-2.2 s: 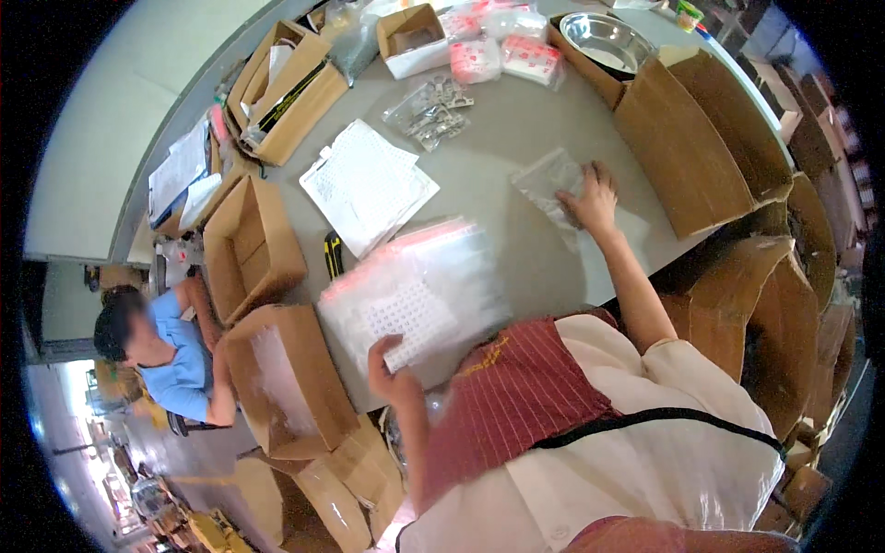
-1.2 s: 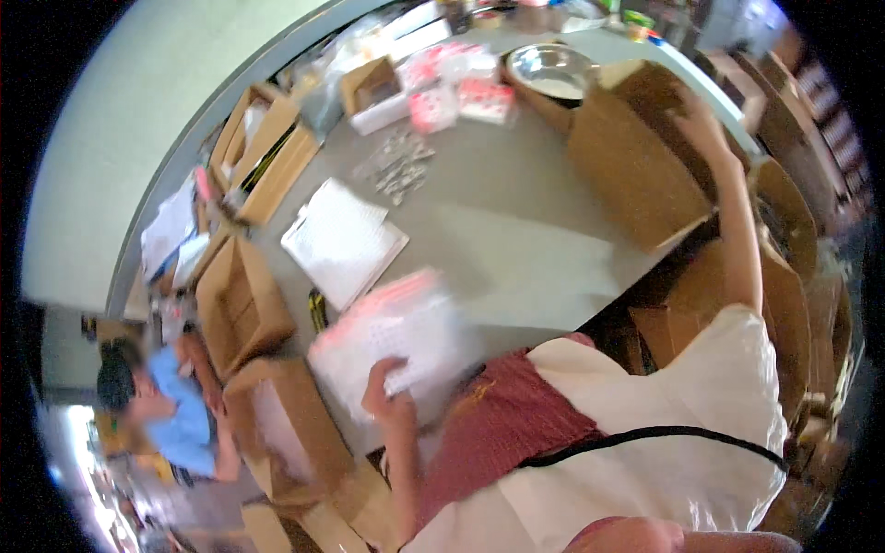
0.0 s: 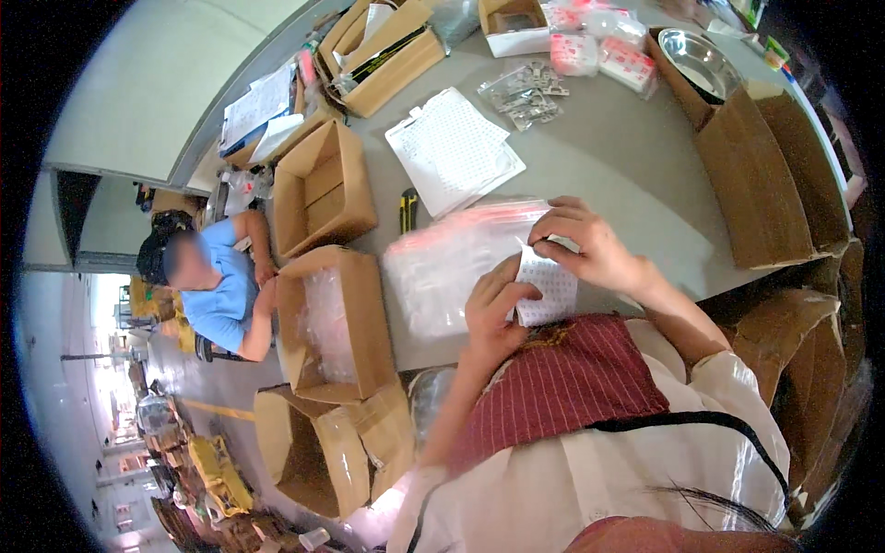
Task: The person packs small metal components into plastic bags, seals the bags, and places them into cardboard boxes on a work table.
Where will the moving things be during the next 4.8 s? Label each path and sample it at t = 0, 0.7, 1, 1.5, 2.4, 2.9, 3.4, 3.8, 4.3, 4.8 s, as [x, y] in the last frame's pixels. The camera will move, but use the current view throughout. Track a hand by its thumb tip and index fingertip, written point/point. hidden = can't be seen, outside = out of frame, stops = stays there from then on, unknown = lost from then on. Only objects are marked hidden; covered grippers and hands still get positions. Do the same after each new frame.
white sticker label sheet: [546, 286] [544, 289] [541, 288] [509, 282] [455, 293] [453, 287] [467, 287] [488, 269] [522, 297] [514, 290]
clear zip bag: hidden hidden hidden [505, 259] [561, 241] [587, 236] [786, 145] hidden hidden hidden
left hand: [523, 310]/[529, 293] [520, 313]/[525, 296] [520, 312]/[523, 295] [496, 310]/[491, 297] [436, 328]/[436, 307] [437, 319]/[433, 301] [447, 315]/[447, 300] [466, 311]/[468, 287] [480, 309]/[479, 295] [488, 309]/[486, 295]
right hand: [544, 252]/[541, 243] [541, 246]/[539, 241] [541, 249]/[539, 242] [536, 227]/[533, 223] [578, 243]/[572, 230] [617, 226]/[620, 210] [809, 145]/[817, 135] [754, 150]/[755, 119] [487, 257]/[477, 252] [484, 252]/[477, 245]

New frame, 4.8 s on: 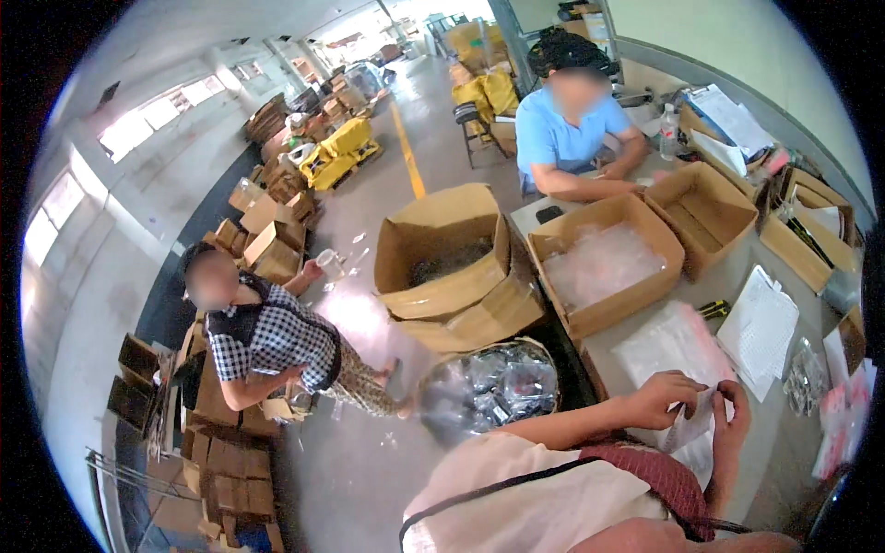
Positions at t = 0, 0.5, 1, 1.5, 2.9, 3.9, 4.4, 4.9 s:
white sticker label sheet: [694, 431] [693, 428] [689, 425] [692, 428] [697, 423] [616, 362] [641, 369] [662, 384]
clear zip bag: hidden hidden hidden hidden hidden [695, 430] [704, 461] [708, 465]
left hand: [674, 414]/[689, 410] [676, 420]/[683, 412] [672, 419]/[686, 408] [676, 417]/[687, 409] [676, 412]/[685, 406] [588, 359]/[594, 353] [615, 361]/[624, 356] [624, 379]/[644, 368]
right hand: [719, 397]/[722, 389] [720, 394]/[723, 387] [716, 388]/[715, 385] [723, 387]/[722, 385] [723, 379]/[721, 380] [706, 435]/[711, 429] [700, 495]/[705, 474] [716, 490]/[731, 489]

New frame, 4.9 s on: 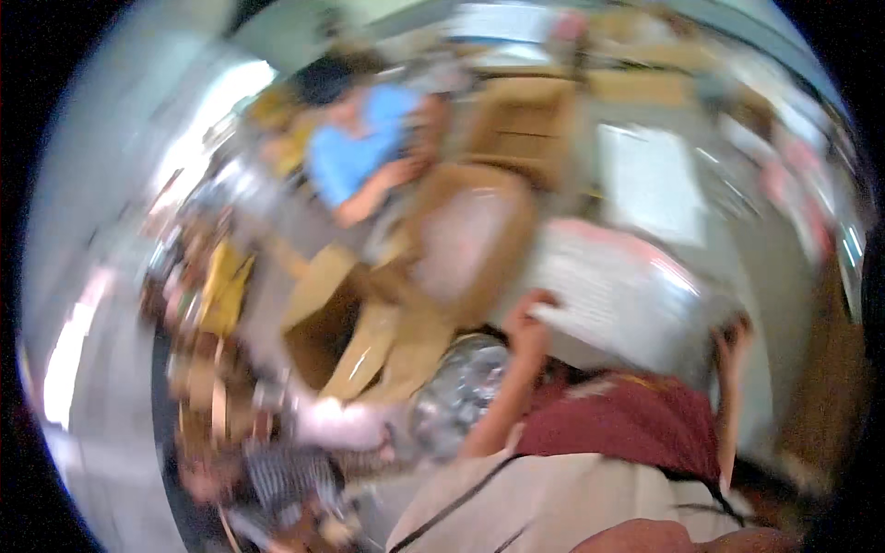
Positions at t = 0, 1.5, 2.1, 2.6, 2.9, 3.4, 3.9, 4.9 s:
white sticker label sheet: [578, 301] [591, 315] [609, 307] [642, 330] [609, 319] [581, 329] [587, 310] [666, 316]
clear zip bag: [691, 318] [866, 320] [843, 426] hidden hidden hidden hidden hidden
clear zip bag: hidden hidden hidden hidden hidden [645, 301] [651, 297] [671, 312]
left hand: [540, 324]/[549, 302] [551, 333]/[567, 308] [568, 322]/[585, 302] [610, 323]/[625, 316] [575, 323]/[582, 313] [557, 334]/[558, 329] [566, 316]/[567, 310] [657, 306]/[654, 301]

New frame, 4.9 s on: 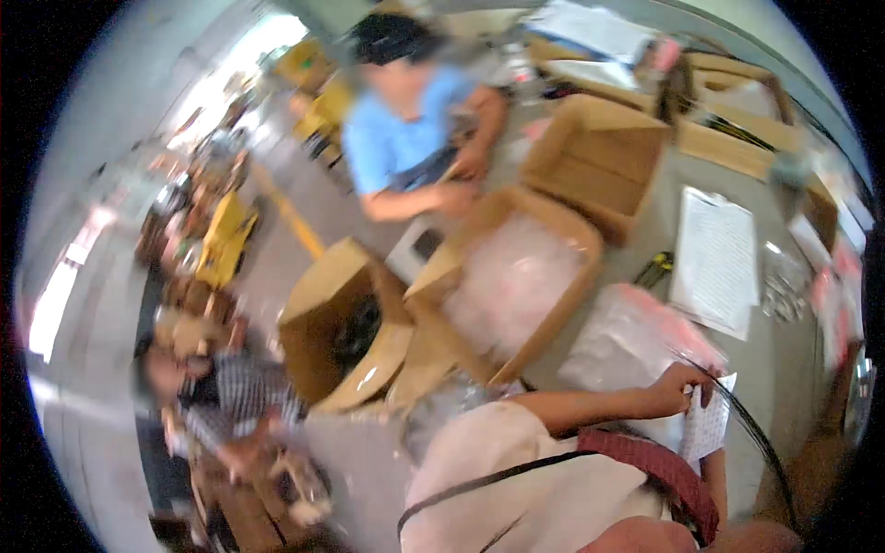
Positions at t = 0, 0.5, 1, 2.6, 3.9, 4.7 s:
white sticker label sheet: [707, 418] [643, 403] [639, 421] [656, 426] [621, 394] [630, 391]
clear zip bag: [709, 396] [717, 405] [808, 357] stops
clear zip bag: hidden hidden hidden [689, 398] [693, 423] hidden
left hand: [701, 405]/[700, 400] [624, 405]/[622, 393] [605, 424]/[618, 421] [638, 417]/[648, 413] [590, 395]/[599, 388] [598, 395]/[606, 387]
right hand: [692, 395]/[707, 370] [741, 399]/[748, 369] [695, 406]/[712, 382] [676, 425]/[682, 416] [699, 441]/[699, 429] unknown

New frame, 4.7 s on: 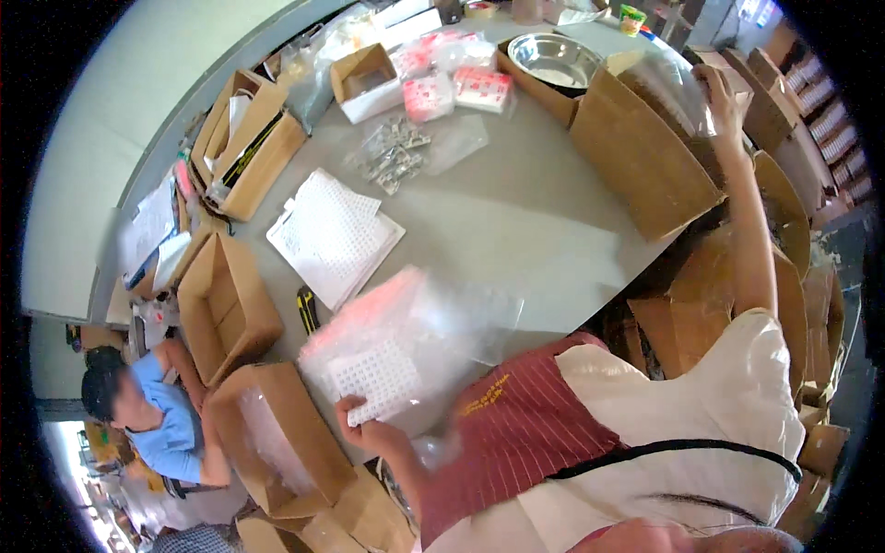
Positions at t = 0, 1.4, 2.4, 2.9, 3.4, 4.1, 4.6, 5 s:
white sticker label sheet: [376, 379] [350, 432] [372, 404] [373, 364] [389, 371] [416, 363] [415, 374] [421, 363]
clear zip bag: [456, 142] [492, 227] hidden hidden hidden hidden hidden hidden
clear zip bag: [473, 321] [473, 321] [458, 301] [405, 351] [330, 398] stops
left hand: [364, 411]/[357, 403] [342, 458]/[336, 453] [377, 431]/[370, 428] [376, 401]/[365, 388] [388, 410]/[380, 396] [408, 401]/[398, 387] [406, 396]/[399, 387] [386, 396]/[386, 383]
right hand: [697, 87]/[698, 65] [524, 246]/[516, 237] [472, 269]/[451, 242] [414, 303]/[400, 278] [401, 341]/[387, 328] [424, 347]/[418, 339] [425, 345]/[420, 341] [431, 320]/[426, 316]

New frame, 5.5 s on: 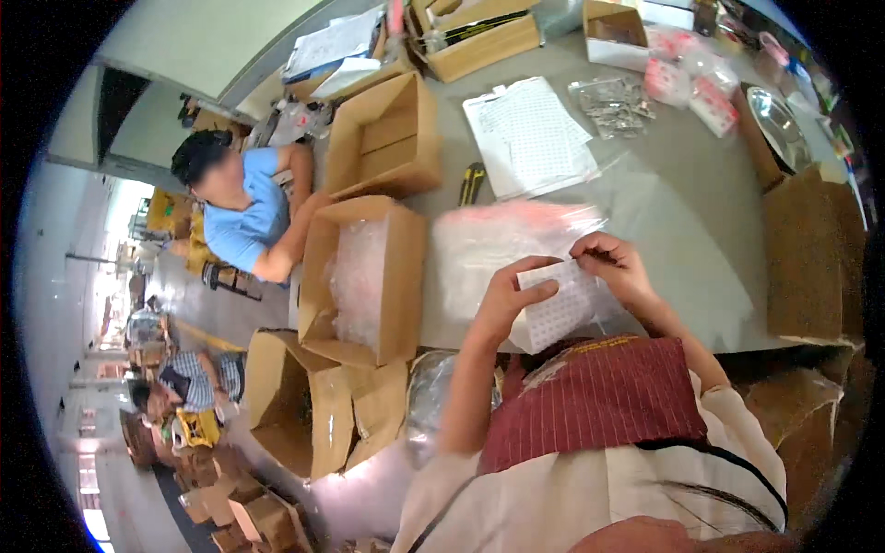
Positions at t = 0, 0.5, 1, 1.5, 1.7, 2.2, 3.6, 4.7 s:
white sticker label sheet: [556, 303] [561, 261] [570, 253] [574, 259] [542, 260] [549, 260] [583, 279] [531, 266]
clear zip bag: [618, 198] [618, 198] [618, 198] [631, 176] [645, 181] [641, 178] [645, 177] [646, 172]
clear zip bag: hidden hidden hidden [633, 253] [633, 253] [633, 253] [598, 245] [589, 239]
left hand: [555, 285]/[556, 263] [574, 262]/[576, 258] [577, 258]/[576, 240] [570, 259]/[568, 247] [533, 264]/[529, 253] [542, 259]/[539, 250] [573, 266]/[577, 256] [519, 253]/[509, 251]
right hand: [582, 261]/[576, 254] [590, 248]/[590, 237] [598, 235]/[596, 228] [623, 143]/[623, 139] [636, 159]/[636, 161] [654, 201]/[655, 192] [613, 244]/[612, 238] [659, 171]/[667, 157]

